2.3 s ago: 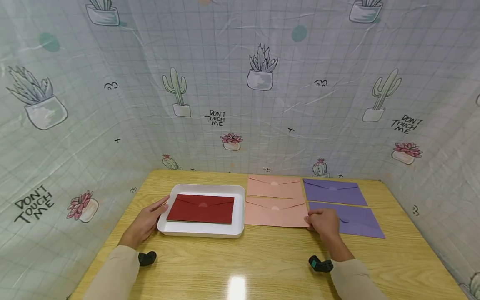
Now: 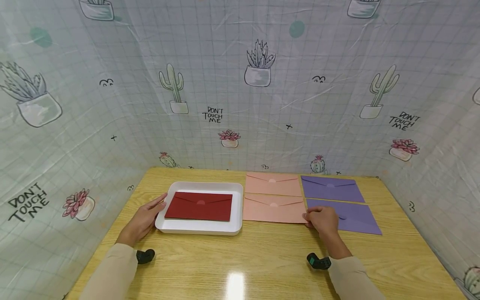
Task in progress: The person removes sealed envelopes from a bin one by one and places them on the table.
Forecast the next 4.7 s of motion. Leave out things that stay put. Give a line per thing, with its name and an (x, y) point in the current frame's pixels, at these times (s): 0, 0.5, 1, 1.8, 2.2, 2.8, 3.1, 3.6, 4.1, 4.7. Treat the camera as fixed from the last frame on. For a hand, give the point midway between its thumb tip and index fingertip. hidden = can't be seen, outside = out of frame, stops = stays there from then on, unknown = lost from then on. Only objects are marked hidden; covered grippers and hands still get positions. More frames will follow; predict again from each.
right hand: (304, 214) (304, 214) (304, 214) (305, 214) (307, 214) (296, 213) (295, 213) (292, 211) (282, 211) (271, 210)

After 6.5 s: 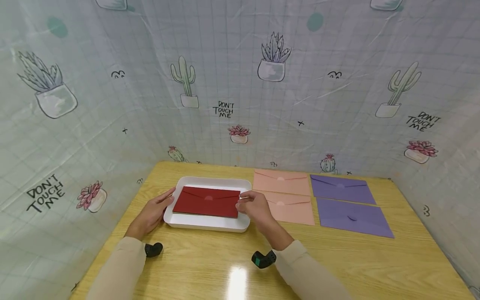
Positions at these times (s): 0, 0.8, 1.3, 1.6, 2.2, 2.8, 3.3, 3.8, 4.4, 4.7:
dark red envelope: (207, 203) (207, 203) (207, 199) (207, 198) (208, 198) (215, 197) (219, 196) (229, 200) (239, 202) (242, 202)
right hand: (236, 202) (230, 199) (235, 198) (233, 198) (234, 198) (243, 197) (249, 197) (260, 198) (271, 200) (275, 200)

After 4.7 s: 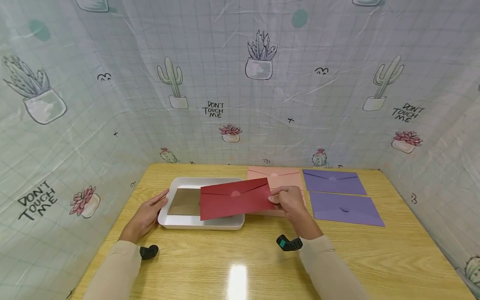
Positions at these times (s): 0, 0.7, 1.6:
dark red envelope: (236, 199) (249, 197) (276, 199)
right hand: (268, 196) (281, 196) (308, 200)

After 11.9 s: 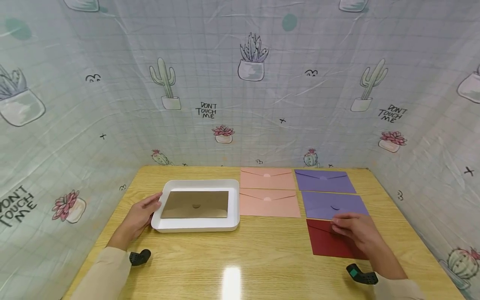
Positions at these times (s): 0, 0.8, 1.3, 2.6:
right hand: (331, 220) (305, 216) (284, 213) (223, 205)

